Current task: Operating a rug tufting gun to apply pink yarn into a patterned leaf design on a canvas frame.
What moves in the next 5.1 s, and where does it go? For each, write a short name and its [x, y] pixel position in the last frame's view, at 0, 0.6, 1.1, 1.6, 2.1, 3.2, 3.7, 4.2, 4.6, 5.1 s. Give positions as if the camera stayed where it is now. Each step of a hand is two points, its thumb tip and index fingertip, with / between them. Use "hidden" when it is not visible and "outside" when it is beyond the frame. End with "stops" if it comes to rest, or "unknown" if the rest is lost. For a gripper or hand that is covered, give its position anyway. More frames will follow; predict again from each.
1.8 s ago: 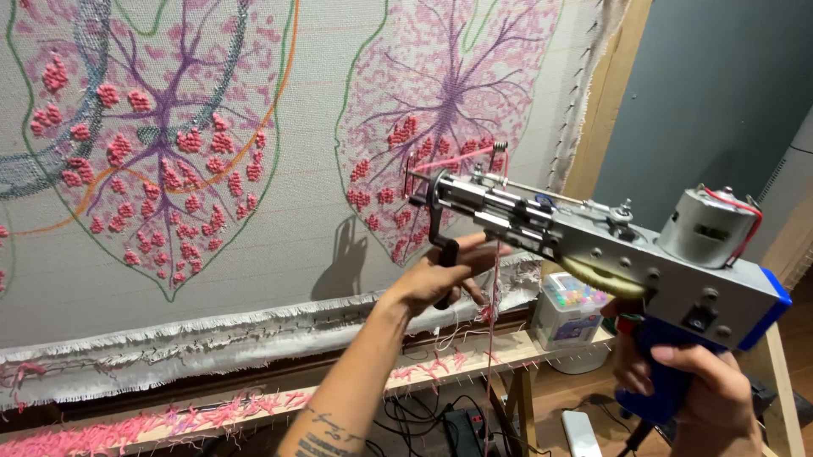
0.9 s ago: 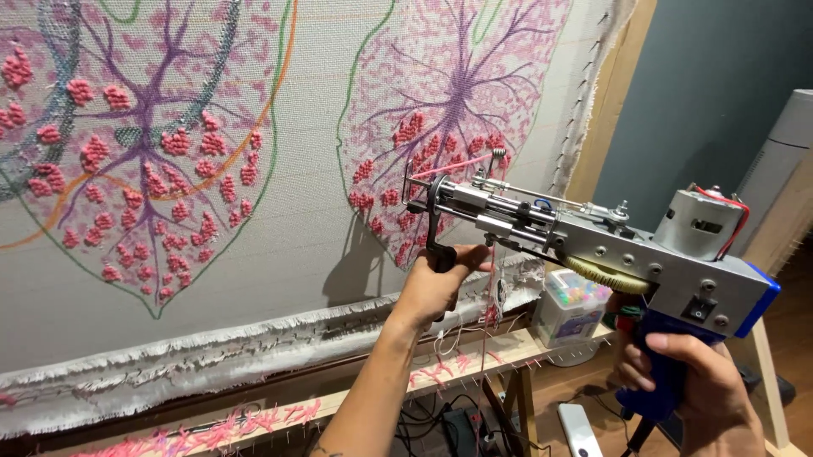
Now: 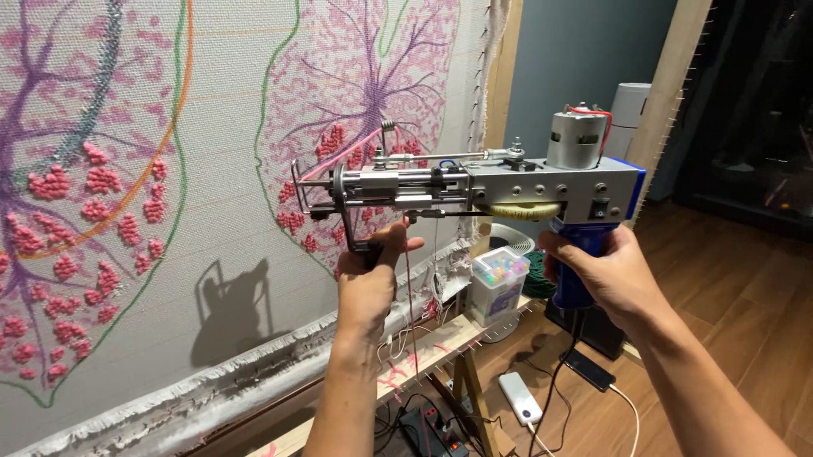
silver and blue tufting gun: [514, 190] [504, 185] [501, 180] [498, 175] [534, 178] [571, 157] [562, 156] [570, 158] [556, 152] [494, 168]
left hand: [400, 227]/[408, 222] [395, 228]/[404, 225] [389, 224]/[400, 222] [384, 223]/[397, 219] [402, 225]/[415, 217] [398, 218]/[409, 226] [395, 218]/[408, 228] [397, 220]/[410, 226] [390, 219]/[405, 230] [351, 209]/[365, 222]
right hand: [549, 242]/[547, 239] [545, 237]/[544, 238] [544, 236]/[540, 235] [540, 230]/[541, 234] [586, 236]/[567, 248] [606, 225]/[605, 239] [595, 225]/[589, 236] [605, 226]/[593, 237] [588, 223]/[581, 235] [499, 245]/[489, 239]

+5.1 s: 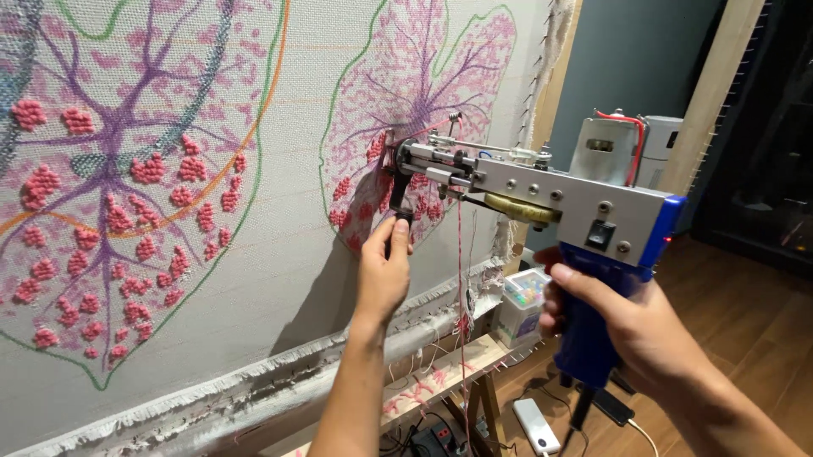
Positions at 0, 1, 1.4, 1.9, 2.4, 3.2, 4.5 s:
silver and blue tufting gun: [553, 197] [551, 181] [614, 185] [632, 186] [638, 205] [607, 185] [546, 177]
left hand: [402, 223]/[412, 237] [397, 210]/[410, 219] [482, 223]/[493, 225] [498, 246]/[499, 250] [501, 232]/[511, 230] [485, 233]/[495, 241] [455, 206]/[454, 209]
right hand: [561, 269]/[545, 263] [553, 253]/[537, 250] [641, 266]/[621, 266] [670, 268]/[632, 258] [663, 283]/[630, 280] [646, 273]/[613, 263] [561, 251]/[545, 245]

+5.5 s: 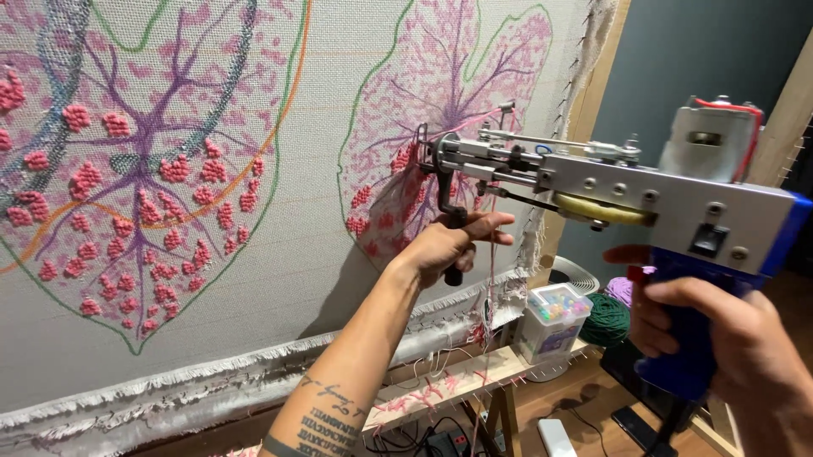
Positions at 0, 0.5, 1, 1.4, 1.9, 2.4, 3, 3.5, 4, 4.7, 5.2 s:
silver and blue tufting gun: [629, 197] [703, 202] [692, 213] [678, 223] [668, 234] [660, 232] [655, 216] [647, 203] [599, 192] [583, 183] [657, 196]
left hand: [495, 218]/[509, 222] [509, 229]/[484, 242] [405, 160]/[406, 152] [395, 160]/[390, 161] [517, 249]/[529, 246] [514, 255]/[524, 255] [510, 252]/[524, 254] [530, 230]/[527, 244] [500, 207]/[498, 223] [489, 190]/[494, 199] [506, 226]/[529, 223]
right hand: [655, 287]/[622, 266] [747, 312]/[718, 334] [734, 319]/[678, 306] [725, 327]/[673, 316] [710, 326]/[668, 316] [707, 326]/[661, 323] [703, 316]/[640, 290] [700, 312]/[639, 284] [628, 288]/[591, 269] [597, 271]/[575, 264] [707, 302]/[646, 271]

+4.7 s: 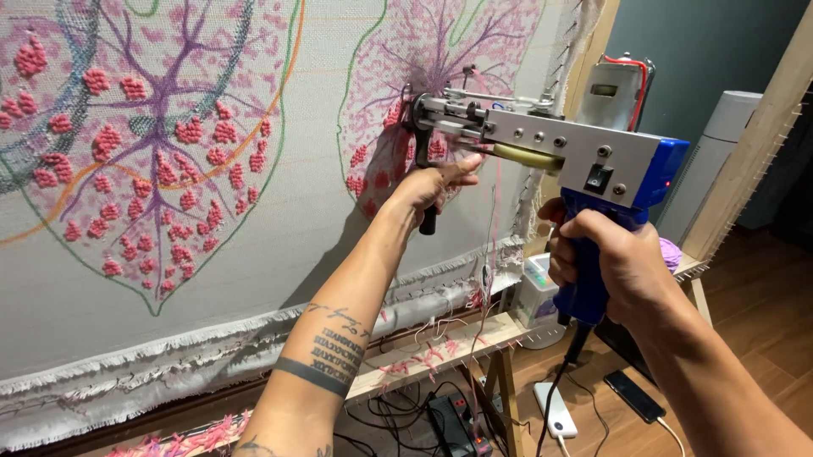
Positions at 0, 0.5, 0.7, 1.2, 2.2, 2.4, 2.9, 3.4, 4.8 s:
silver and blue tufting gun: [559, 147] [624, 157] [648, 160] [618, 159] [550, 148] [548, 143] [613, 146] [636, 159] [661, 184]
left hand: [474, 158]/[480, 168] [488, 189]/[510, 187] [505, 200]/[520, 201] [501, 194]/[512, 201] [469, 163]/[474, 176] [466, 159]/[475, 169] [482, 182]/[504, 180] [508, 215]/[512, 220] [538, 212]/[544, 227]
right hand: [566, 224]/[548, 220] [664, 251]/[614, 227] [688, 258]/[635, 233] [662, 257]/[612, 233] [556, 228]/[541, 226] [556, 220]/[544, 218] [653, 240]/[603, 215] [682, 256]/[630, 228] [704, 267]/[653, 260]

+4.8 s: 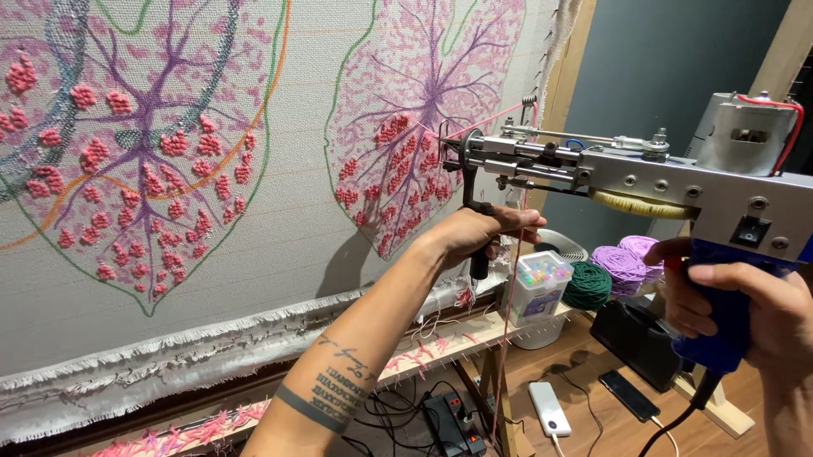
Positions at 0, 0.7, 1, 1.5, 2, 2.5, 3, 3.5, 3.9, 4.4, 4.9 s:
silver and blue tufting gun: [658, 185] [652, 165] [732, 178] [646, 158] [615, 144] [563, 147] [557, 149] [559, 146] [580, 150] [632, 183] [621, 190]
left hand: [534, 215]/[541, 229] [524, 200]/[533, 212] [571, 217]/[577, 229] [523, 196]/[529, 209] [507, 183]/[513, 200] [481, 169]/[485, 184] [474, 168]/[480, 182] [474, 164]/[478, 178] [470, 173]/[489, 173] [489, 199]/[514, 200] [456, 142]/[425, 158]
right hand: [703, 269]/[652, 262] [699, 259]/[644, 232] unknown

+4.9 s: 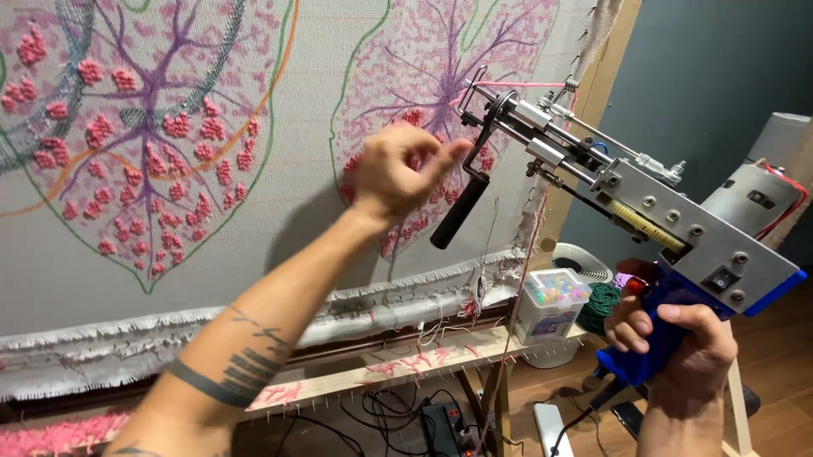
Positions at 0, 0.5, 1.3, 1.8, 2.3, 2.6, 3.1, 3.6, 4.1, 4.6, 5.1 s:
silver and blue tufting gun: [654, 222] [670, 219] [728, 214] [744, 222] [721, 229] [675, 239] [602, 269] [598, 255] [603, 244] [617, 243] [585, 226]
left hand: [467, 155]/[435, 169] [421, 126]/[412, 121] [441, 223]/[436, 163] [434, 259]/[444, 204] [396, 210]/[377, 136] [442, 249]/[427, 215] [476, 280]/[489, 262] [462, 277]/[477, 271] [467, 259]/[477, 270] [450, 238]/[465, 241] [410, 227]/[437, 242]
right hand: [674, 308]/[626, 282] [678, 311]/[634, 271] [738, 328]/[688, 284] [750, 336]/[701, 297] [740, 340]/[692, 317] [717, 346]/[678, 329] [648, 340]/[615, 323] [624, 312]/[606, 311] [652, 315]/[635, 298] [641, 318]/[616, 314] [610, 309]/[621, 330]

